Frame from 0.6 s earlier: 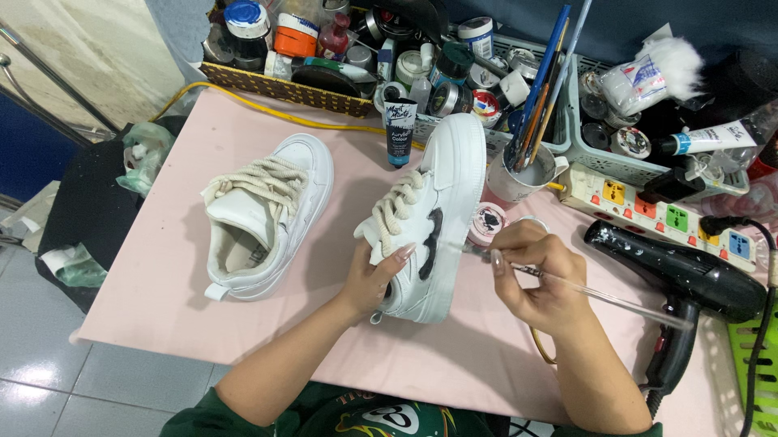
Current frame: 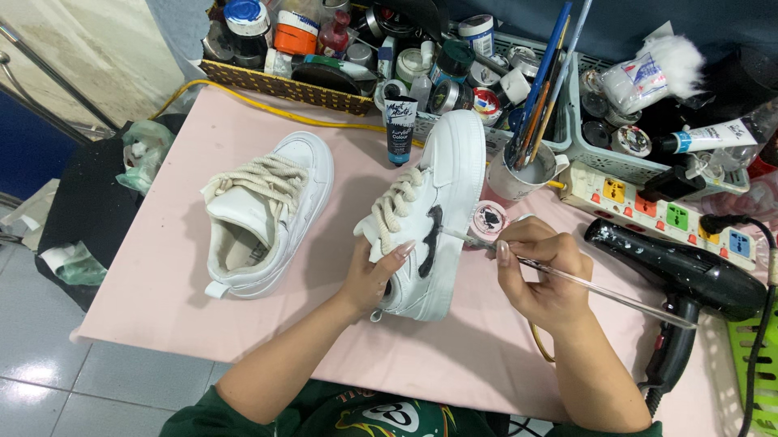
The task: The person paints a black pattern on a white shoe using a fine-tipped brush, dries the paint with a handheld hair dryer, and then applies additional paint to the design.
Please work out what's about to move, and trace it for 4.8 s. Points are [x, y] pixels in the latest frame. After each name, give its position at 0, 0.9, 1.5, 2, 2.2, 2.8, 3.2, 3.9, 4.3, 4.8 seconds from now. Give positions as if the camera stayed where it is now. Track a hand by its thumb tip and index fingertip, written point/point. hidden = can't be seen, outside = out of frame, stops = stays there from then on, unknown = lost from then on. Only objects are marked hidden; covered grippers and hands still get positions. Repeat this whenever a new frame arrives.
white sneaker with black pattern: [428, 220] [427, 219] [428, 221] [427, 218] [409, 226] [387, 284] [387, 291] stops
fine paintbrush with clear handle: [569, 279] [568, 276] [574, 287] [617, 269] [674, 249] [690, 251] [699, 247] [676, 256] [656, 264] [652, 307]
dark acrylic paint tube with blue cap: [399, 129] [399, 129] [399, 129] [399, 129] [399, 129] [399, 129] [399, 129] [405, 131] [458, 178] [494, 203]
left hand: [401, 255]/[399, 228] [402, 253]/[403, 228] [405, 255]/[406, 228] [407, 251]/[410, 229] [408, 268]/[399, 246] [412, 335]/[384, 324] [414, 294]/[370, 288] [414, 146]/[388, 131] [445, 207]/[455, 157] [481, 219]/[494, 185]
right hand: [500, 246]/[523, 250] [496, 247]/[519, 251] [499, 244]/[523, 246] [558, 231]/[587, 235] [654, 222]/[678, 240] [667, 229]/[693, 244] [666, 222]/[689, 237] [675, 248]/[657, 249] [650, 258]/[647, 264] [650, 297]/[659, 297]

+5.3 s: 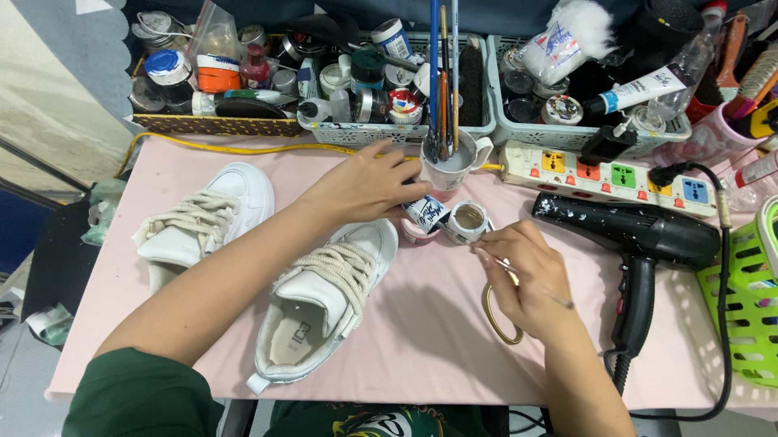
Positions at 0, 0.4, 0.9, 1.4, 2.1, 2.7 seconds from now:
fine paintbrush with clear handle: [508, 267] [506, 261] [500, 244] [493, 249] [513, 242] [495, 242]
dark acrylic paint tube with blue cap: [421, 209] [416, 206] [400, 191] [389, 189] [354, 170] [347, 182]
left hand: [405, 220]/[425, 189] [406, 200]/[418, 183] [388, 204]/[397, 172] [380, 206]/[380, 170] [366, 189]/[348, 161] [358, 202]/[324, 167]
right hand: [481, 251]/[487, 249] [490, 255]/[492, 248] [488, 240]/[487, 236] [482, 247]/[484, 240] [489, 232]/[495, 233] [483, 239]/[487, 236]

